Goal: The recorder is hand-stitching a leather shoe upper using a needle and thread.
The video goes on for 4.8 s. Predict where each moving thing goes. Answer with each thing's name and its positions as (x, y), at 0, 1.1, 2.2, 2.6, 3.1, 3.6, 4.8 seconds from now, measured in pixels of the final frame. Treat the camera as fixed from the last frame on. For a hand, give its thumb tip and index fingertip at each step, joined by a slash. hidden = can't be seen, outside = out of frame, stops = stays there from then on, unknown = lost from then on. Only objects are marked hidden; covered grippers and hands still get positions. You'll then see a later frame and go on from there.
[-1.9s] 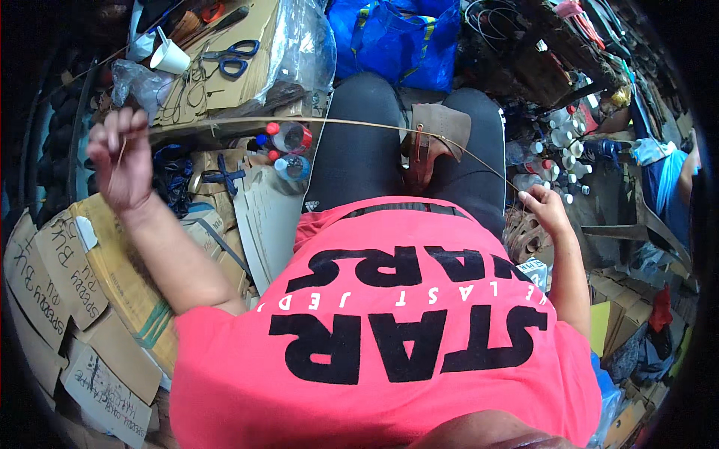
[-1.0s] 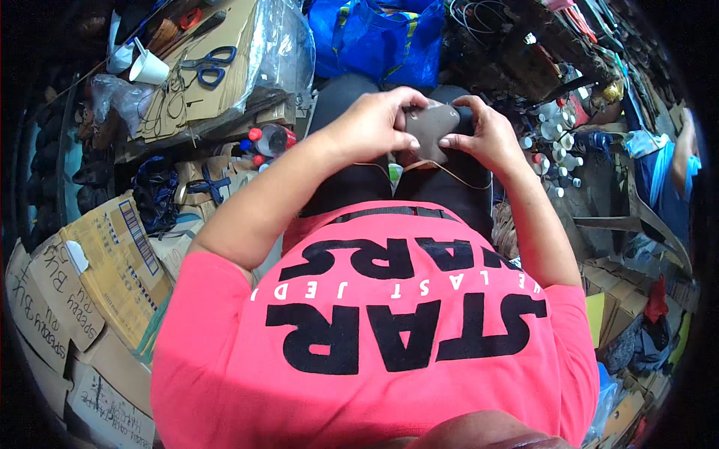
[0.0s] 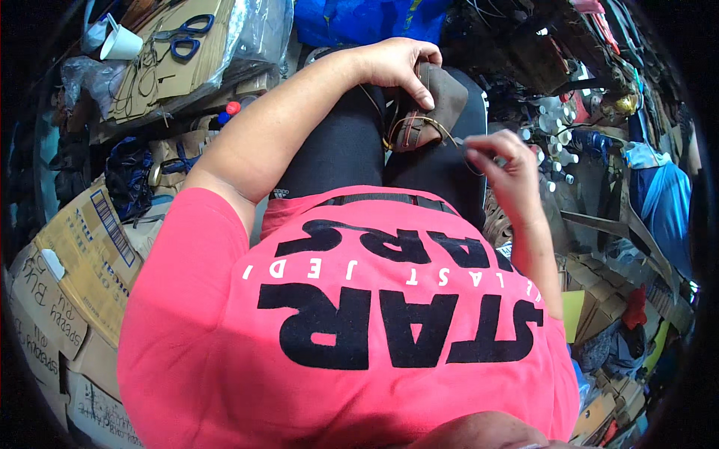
brown leather shoe upper: (433, 108) (429, 108) (418, 101) stops
tan stitching thread: (427, 119) (428, 121) (413, 119) (416, 118) (414, 120) (409, 117) (419, 117)
metal sewing needle: (460, 141) (439, 122) (427, 116) (431, 115) (430, 116) (426, 113) (437, 121)
left hand: (427, 107)/(435, 75) (418, 108)/(429, 68) (379, 97)/(395, 91) (390, 101)/(400, 99) (391, 104)/(399, 102) (392, 100)/(404, 99) (392, 105)/(387, 99)
right hand: (477, 148)/(474, 134) (449, 136)/(446, 123) (453, 137)/(433, 118) (461, 131)/(435, 114) (454, 131)/(434, 116) (443, 129)/(429, 114) (444, 126)/(448, 124)

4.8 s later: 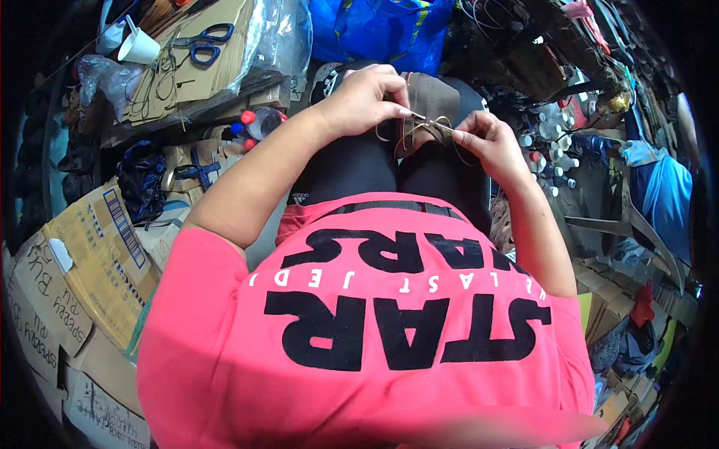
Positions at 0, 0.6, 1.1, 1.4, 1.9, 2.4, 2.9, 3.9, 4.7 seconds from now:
tan stitching thread: (429, 125) (427, 141) (415, 137) (403, 119) (411, 123) (411, 122) (413, 120) (412, 122) (420, 124)
metal sewing needle: (417, 116) (353, 113) hidden hidden hidden hidden hidden (416, 112) (421, 119)
metal sewing needle: (445, 128) (466, 146) (504, 77) (481, 95) (445, 124) (439, 125) (436, 123) stops
left hand: (404, 113)/(399, 107) (325, 110)/(337, 106) (309, 54)/(316, 65) (197, 61)/(197, 66) (410, 104)/(418, 76) (415, 108)/(422, 76) (417, 110)/(426, 77) (399, 108)/(407, 104) (405, 115)/(416, 113)
right hand: (452, 132)/(455, 131) (488, 154)/(485, 152) (512, 93)/(501, 103) (601, 151)/(597, 151) (458, 135)/(457, 127) (455, 131)/(453, 123) (452, 136)/(445, 123) (461, 134)/(442, 118) (462, 136)/(441, 120)

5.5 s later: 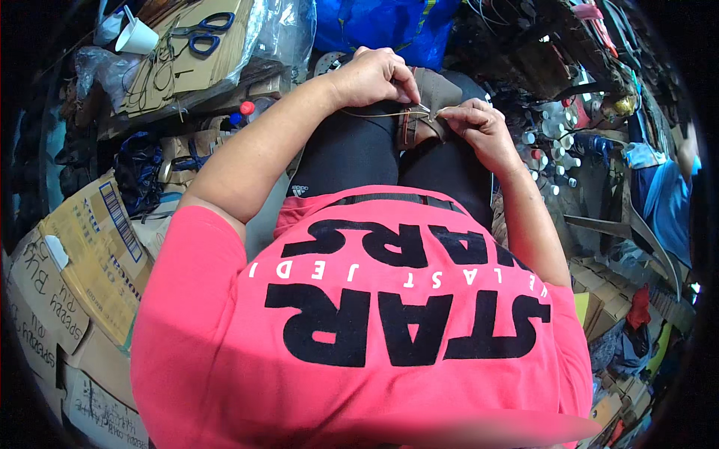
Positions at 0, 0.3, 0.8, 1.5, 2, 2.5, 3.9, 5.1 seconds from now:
tan stitching thread: (413, 113) (414, 116) (421, 118) (431, 113) (425, 113) (423, 108) (445, 156) (435, 174)
metal sewing needle: (425, 109) (422, 112) (418, 107) (346, 81) (285, 67) (327, 87) (428, 34) hidden
metal sewing needle: (435, 116) (437, 118) (428, 119) (485, 117) (525, 119) (491, 127) (489, 271) (500, 212)
left hand: (404, 104)/(414, 99) (404, 111)/(408, 104) (410, 111)/(412, 101) (408, 106)/(415, 104) (279, 62)/(280, 63) (318, 87)/(297, 83) (441, 19)/(430, 11) (384, 119)/(389, 77)
right hand: (457, 128)/(441, 113) (447, 130)/(442, 115) (433, 120)/(437, 114) (450, 120)/(447, 118) (534, 122)/(530, 124) (505, 129)/(508, 134) (497, 272)/(496, 281) (505, 213)/(511, 203)

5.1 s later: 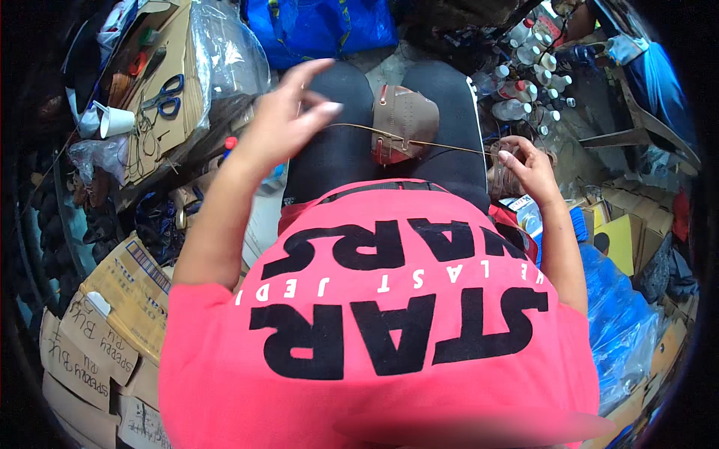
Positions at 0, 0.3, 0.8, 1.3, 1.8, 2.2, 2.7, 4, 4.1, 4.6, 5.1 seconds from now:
brown leather shoe upper: (403, 123) (403, 120) (394, 103) (400, 93) (404, 93) (404, 91) (403, 94) (392, 90) stops
tan stitching thread: (404, 139) (417, 141) (405, 116) (413, 102) (405, 98) (403, 98) (405, 94) (398, 98) (397, 99) stops
metal sewing needle: (494, 155) (484, 138) (463, 108) (436, 76) (417, 94) (416, 96) (414, 98) (406, 95) (406, 96) (408, 96) (410, 103)
left hand: (327, 108)/(319, 71) (391, 112)/(394, 73) (380, 98)/(396, 58) (394, 89)/(397, 62) (399, 90)/(400, 66) (399, 91)/(400, 64) (400, 88)/(399, 57) (361, 94)/(376, 88) (360, 95)/(377, 89) (360, 94)/(379, 90) (379, 101)/(378, 93)
right hand: (499, 153)/(503, 142) (447, 130)/(468, 98) (412, 101)/(434, 68) (455, 87)/(441, 76) (437, 101)/(431, 93) (434, 100)/(428, 92) (421, 102)/(418, 93) (427, 102)/(410, 93) (427, 102)/(410, 92) (426, 103)/(411, 93) (416, 111)/(410, 97)

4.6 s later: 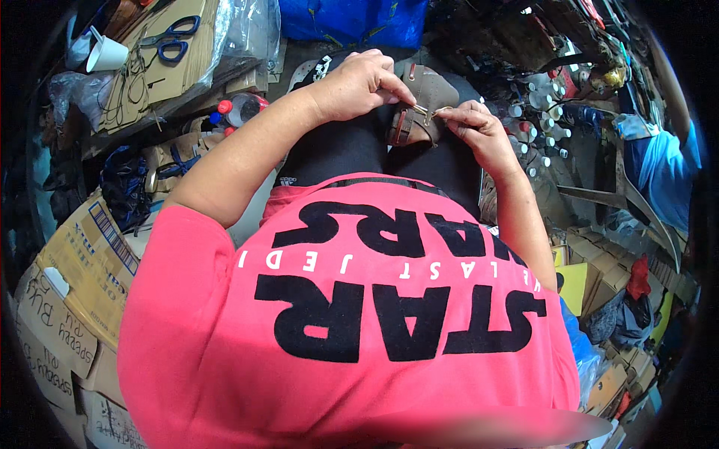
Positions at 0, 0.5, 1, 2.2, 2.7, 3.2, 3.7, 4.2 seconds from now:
brown leather shoe upper: (422, 104) (423, 106) (426, 102) (432, 98) (435, 112) (407, 132) stops
tan stitching thread: (426, 116) (422, 120) (427, 120) (346, 79) (458, 129) (418, 116) (395, 114) (390, 132)
metal sewing needle: (420, 109) (418, 113) hidden hidden hidden (308, 44) (281, 98) (269, 135)
metal sewing needle: (434, 114) (433, 122) hidden hidden hidden (524, 106) (502, 141) (485, 165)
left hand: (390, 98)/(411, 100) (405, 110)/(406, 102) (413, 109)/(408, 103) (414, 126)/(412, 115) (409, 125)/(414, 119) (285, 43)/(289, 49) (289, 103)/(268, 101) (259, 140)/(246, 141)
right hand: (449, 126)/(438, 113) (437, 131)/(435, 116) (438, 121)/(441, 119) (443, 134)/(439, 130) (541, 127)/(529, 127) (580, 95)/(569, 101) (506, 165)/(518, 175) (490, 171)/(498, 182)

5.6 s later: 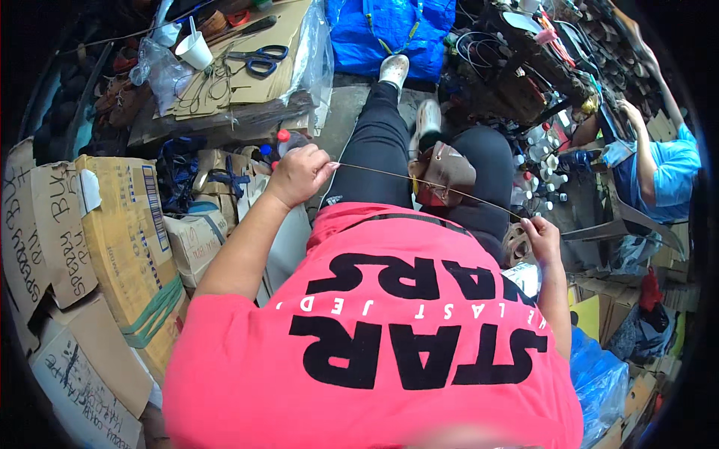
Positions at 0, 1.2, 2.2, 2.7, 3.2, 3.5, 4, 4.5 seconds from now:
brown leather shoe upper: (443, 175) (443, 175) (419, 145) (424, 148) (417, 148) (414, 147) stops
tan stitching thread: (425, 182) (417, 170) (429, 157) (434, 150) (420, 150) (415, 144) (393, 148) (416, 156)
metal sewing needle: (342, 165) (338, 147) hidden hidden hidden hidden (330, 143) (409, 149)
metal sewing needle: (519, 218) (493, 216) (459, 174) (436, 150) (427, 152) (421, 152) stops
left hand: (334, 166)/(322, 166) (332, 145)/(330, 137) (412, 145)/(417, 125) (418, 145)/(421, 127) (413, 147)/(416, 129) (413, 147)/(414, 129) (322, 148)/(333, 136) (396, 149)/(401, 146)
right hand: (522, 220)/(530, 230) (497, 216)/(498, 218) (463, 145)/(452, 133) (444, 156)/(443, 149) (435, 154)/(433, 149) (427, 154)/(428, 152) (438, 159)/(425, 149) (432, 152)/(422, 149)

